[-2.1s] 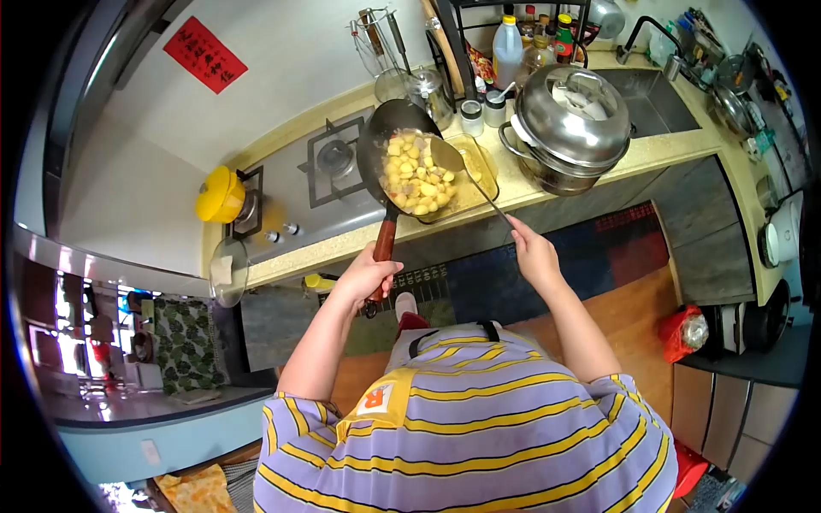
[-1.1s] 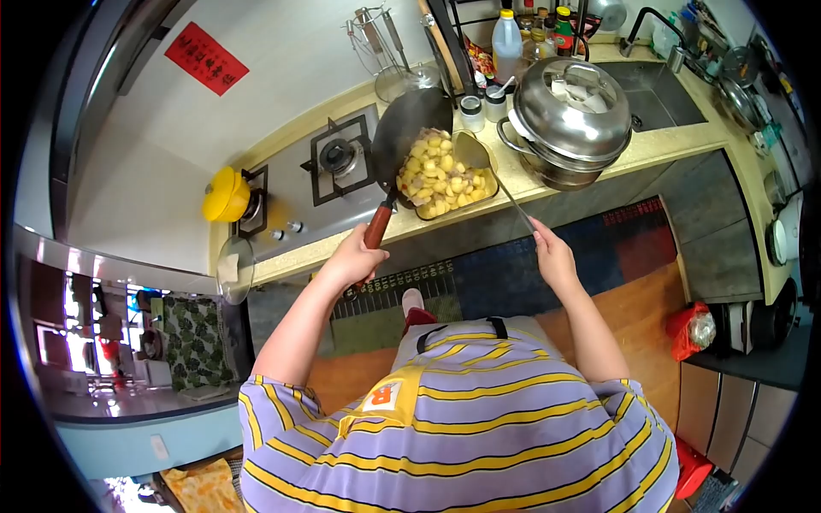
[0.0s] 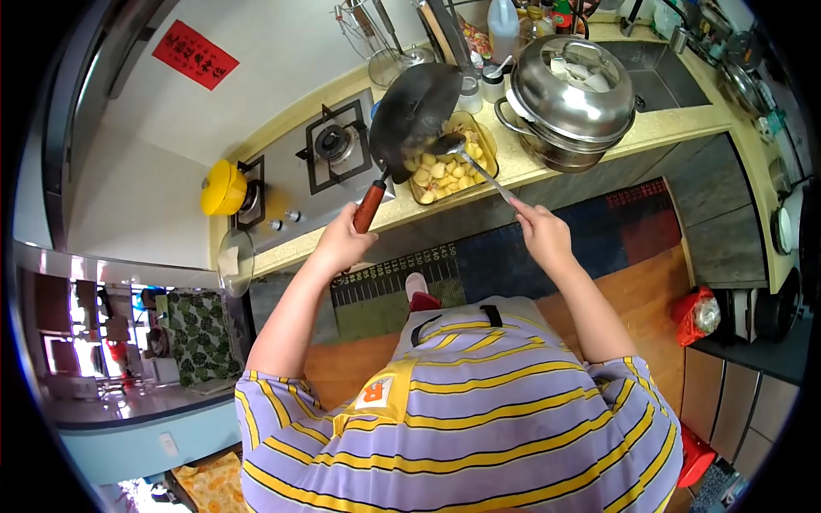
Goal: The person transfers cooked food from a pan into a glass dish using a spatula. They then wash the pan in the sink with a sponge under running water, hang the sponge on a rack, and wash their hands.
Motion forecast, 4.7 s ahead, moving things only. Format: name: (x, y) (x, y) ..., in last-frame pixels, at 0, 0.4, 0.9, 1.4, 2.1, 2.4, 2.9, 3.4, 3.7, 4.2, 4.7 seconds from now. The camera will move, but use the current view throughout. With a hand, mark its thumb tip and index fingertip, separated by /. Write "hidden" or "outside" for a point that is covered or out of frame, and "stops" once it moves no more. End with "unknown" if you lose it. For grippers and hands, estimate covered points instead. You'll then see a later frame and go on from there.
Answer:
black frying pan with wooden handle: (410, 118) (415, 117) (405, 120) (395, 118) (391, 119) (395, 119) (409, 116) (391, 112) (334, 122) (299, 137) (302, 134)
metal spatula: (482, 172) (467, 158) (470, 159) (464, 163) (480, 144) (491, 176) (489, 169) (491, 171) (523, 179) (507, 167) (526, 161)
left hand: (375, 237)/(364, 220) (371, 238)/(363, 220) (366, 234)/(358, 217) (360, 234)/(353, 218) (360, 236)/(352, 221) (356, 242)/(347, 224) (365, 238)/(356, 217) (366, 236)/(353, 222) (347, 233)/(340, 225) (315, 243)/(312, 235) (306, 240)/(309, 231)
right hand: (522, 217)/(513, 202) (508, 201)/(502, 186) (528, 201)/(520, 184) (517, 195)/(508, 179) (520, 185)/(509, 169) (525, 217)/(519, 200) (531, 211)/(526, 196) (535, 216)/(533, 200) (554, 225)/(552, 211) (492, 212)/(495, 198) (491, 217)/(497, 203)

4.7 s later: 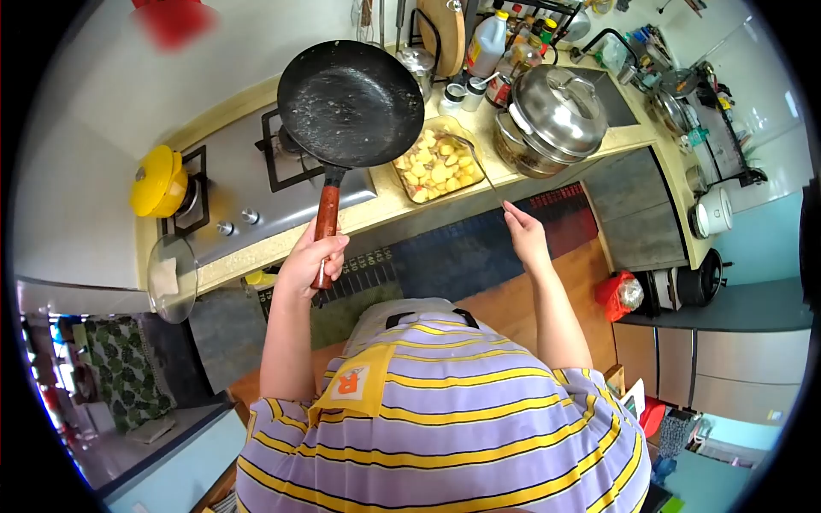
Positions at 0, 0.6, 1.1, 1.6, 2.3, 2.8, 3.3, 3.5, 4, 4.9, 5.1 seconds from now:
black frying pan with wooden handle: (350, 106) (355, 110) (653, 112) (694, 166) (624, 93) (609, 90) (608, 93) (614, 93) (620, 101) (611, 102) (607, 100)
metal spatula: (481, 167) (476, 159) (609, 152) (638, 188) (581, 134) (581, 134) (581, 134) (581, 134) (584, 117) (588, 113) (593, 110)
left hand: (345, 237)/(339, 227) (321, 268)/(322, 246) (572, 238)/(571, 215) (669, 212)/(665, 206) (630, 136)/(623, 134) (630, 128)/(625, 129) (635, 131)/(621, 130) (636, 130)/(628, 129) (633, 138)/(630, 137) (633, 142)/(628, 140) (632, 144)/(627, 141)
right hand: (507, 214)/(506, 202) (509, 247)/(510, 224) (658, 258)/(671, 240) (697, 230)/(698, 221) (648, 113)/(642, 112) (600, 59)/(596, 49) (602, 59)/(596, 50) (620, 94)/(617, 90) (634, 114)/(628, 110) (633, 108)/(635, 113) (636, 104)/(636, 107)

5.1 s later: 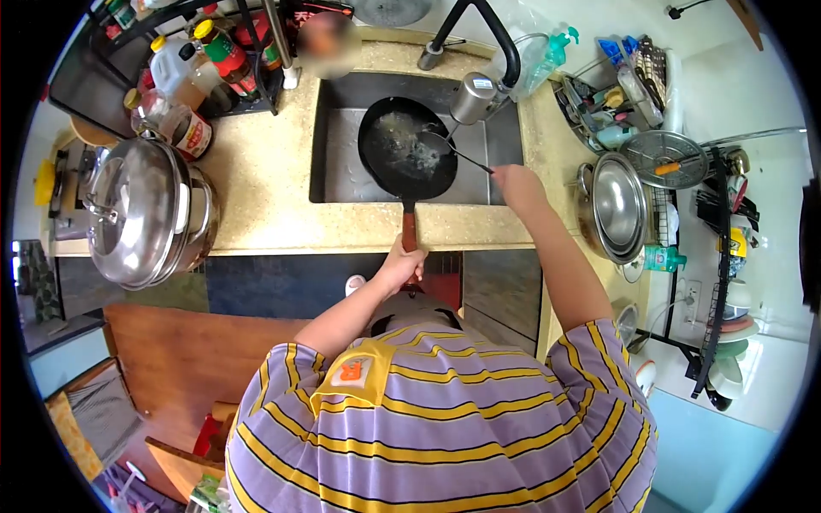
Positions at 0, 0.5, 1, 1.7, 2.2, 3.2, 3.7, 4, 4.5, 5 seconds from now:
black frying pan with wooden handle: (407, 150) (407, 145) (410, 148) (420, 156) (418, 155) (418, 154) (418, 155) (416, 155) (401, 161) (395, 126)
metal spatula: (462, 155) (475, 146) (448, 183) (463, 169) (423, 147) (418, 145) (436, 154) (410, 170) (479, 180) (470, 164)
left hand: (424, 254)/(421, 242) (424, 254)/(417, 240) (424, 256)/(418, 245) (404, 250)/(403, 246) (406, 251)/(401, 250) (406, 252)/(402, 249) (406, 250)/(403, 248) (410, 250)/(403, 249) (407, 234)/(401, 238) (389, 205)/(381, 198)
right hand: (494, 171)/(499, 177) (511, 173)/(509, 165) (508, 204)/(503, 200) (508, 198)/(502, 191) (425, 175)/(427, 163) (421, 179)/(423, 164) (440, 177)/(439, 167) (439, 193)/(430, 182) (509, 209)/(501, 197) (494, 200)/(484, 188)

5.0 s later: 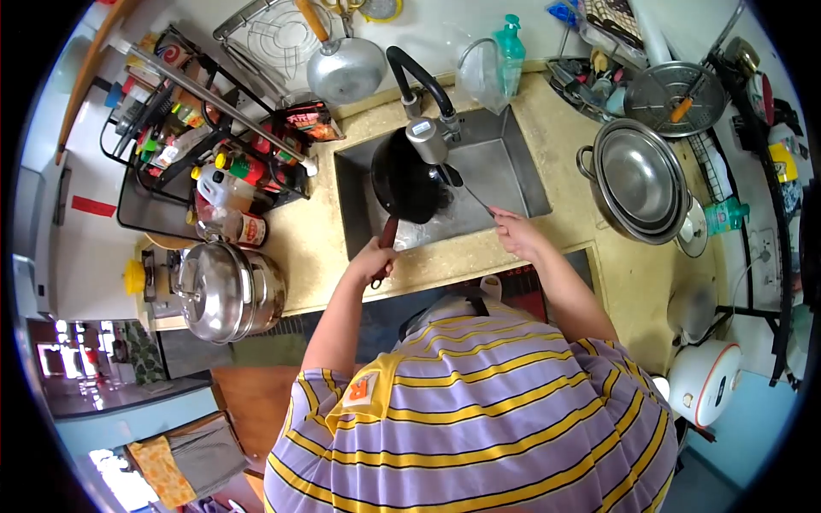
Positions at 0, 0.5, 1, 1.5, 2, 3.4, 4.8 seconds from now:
black frying pan with wooden handle: (408, 177) (453, 185) (445, 183) stops
metal spatula: (470, 192) (471, 199) (407, 197) (407, 197) (407, 197) (423, 205) (446, 213)
round yellow and silver sponge: (380, 8) (380, 8) (380, 8) (380, 8) outside (512, 201) (457, 194)
left hand: (397, 252)/(391, 248) (429, 232)/(424, 239) (393, 240)/(377, 239) (373, 33)/(377, 36) outside (405, 224)/(398, 223) (453, 225)/(465, 225)
right hand: (497, 220)/(489, 211) (484, 214)/(478, 214) (449, 228)/(449, 220) (467, 186)/(466, 179) (484, 135)/(479, 126) (508, 195)/(508, 188) (451, 185)/(445, 188)

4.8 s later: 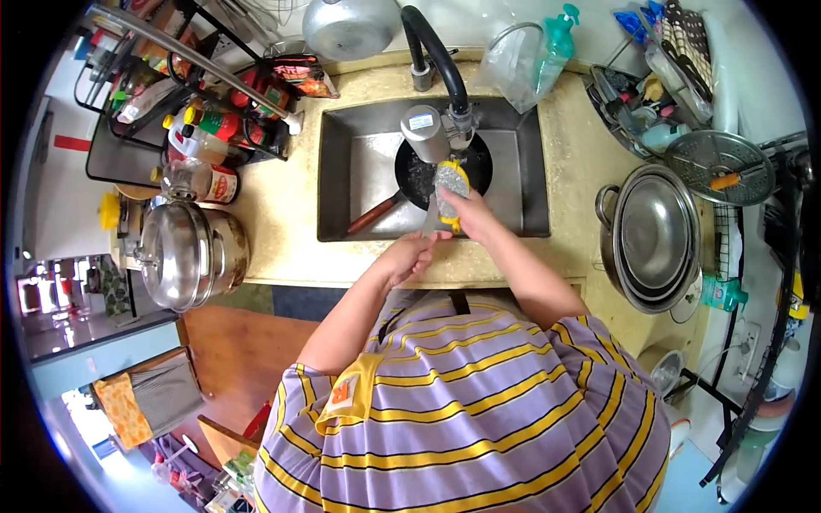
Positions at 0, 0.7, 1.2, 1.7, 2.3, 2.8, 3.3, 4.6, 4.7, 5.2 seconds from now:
metal spatula: (432, 215) (441, 203) (432, 214) (430, 197) (435, 193) hidden hidden (427, 222) (422, 223) (420, 223)
round yellow and silver sponge: (450, 192) (455, 183) (432, 205) (439, 182) (438, 201) (440, 204) (429, 204) (443, 178) (446, 184) (449, 169)
left hand: (437, 237)/(450, 238) (436, 227)/(449, 230) (431, 221)/(444, 229) (424, 209)/(435, 220) (428, 177)/(440, 191) (452, 170)/(459, 174) (445, 169)/(452, 173) (410, 248)/(428, 246) (405, 247)/(423, 245) (404, 250)/(421, 246)
right hand: (445, 185)/(439, 184) (464, 196)/(461, 173) (446, 218)/(425, 200) (454, 174)/(440, 168) (437, 195)/(430, 188) (450, 201)/(433, 196) (436, 200)/(425, 195) (449, 186)/(444, 177) (440, 205)/(434, 199) (444, 173)/(445, 166)

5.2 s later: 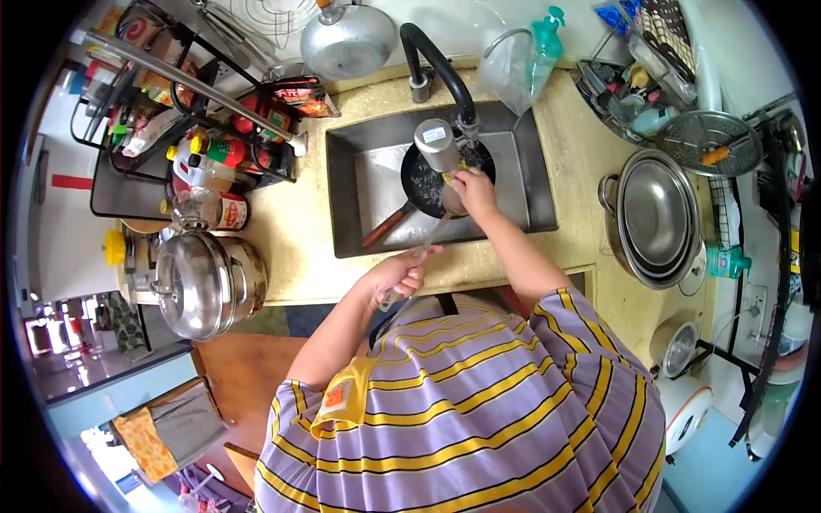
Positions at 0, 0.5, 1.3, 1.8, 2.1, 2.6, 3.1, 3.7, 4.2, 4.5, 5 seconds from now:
metal spatula: (436, 230) (436, 232) (429, 231) (428, 228) (424, 227) (407, 217) (425, 226) (412, 227) (391, 234) (349, 228) (281, 238)
round yellow and silver sponge: (455, 176) (455, 185) (454, 194) (456, 188) (436, 199) (467, 187) (446, 187) (420, 188) (404, 205) (397, 220) (421, 207)
left hand: (425, 257)/(441, 251) (424, 256)/(438, 254) (419, 264)/(433, 258) (420, 260)/(432, 253) (417, 254)/(431, 245) (393, 250)/(381, 250) (408, 261)/(399, 261) (408, 251)/(401, 257) (397, 254)/(396, 259) (354, 264)/(352, 269) (289, 280)/(285, 285)
right hand: (452, 179)/(452, 173) (446, 194)/(445, 188) (461, 192)/(462, 169) (457, 180)/(456, 175) (442, 194)/(436, 189) (464, 167)/(467, 154) (444, 176)/(443, 176) (425, 202)/(417, 195) (408, 220)/(393, 216) (408, 221)/(400, 213) (413, 194)/(418, 192)

